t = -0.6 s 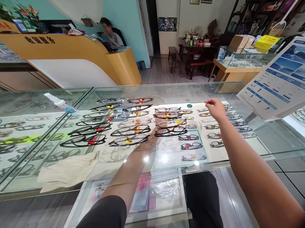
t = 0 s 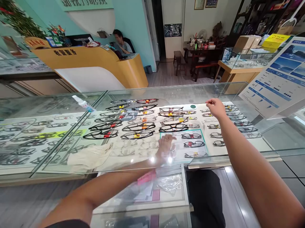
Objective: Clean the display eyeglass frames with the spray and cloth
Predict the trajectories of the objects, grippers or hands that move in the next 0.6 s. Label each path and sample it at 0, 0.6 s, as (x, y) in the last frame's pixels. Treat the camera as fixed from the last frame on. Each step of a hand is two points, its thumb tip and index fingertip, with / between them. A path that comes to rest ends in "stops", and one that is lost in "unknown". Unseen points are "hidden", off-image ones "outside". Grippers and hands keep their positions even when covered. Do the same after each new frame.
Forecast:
left hand: (174, 152)/(176, 147) (172, 115)/(170, 116)

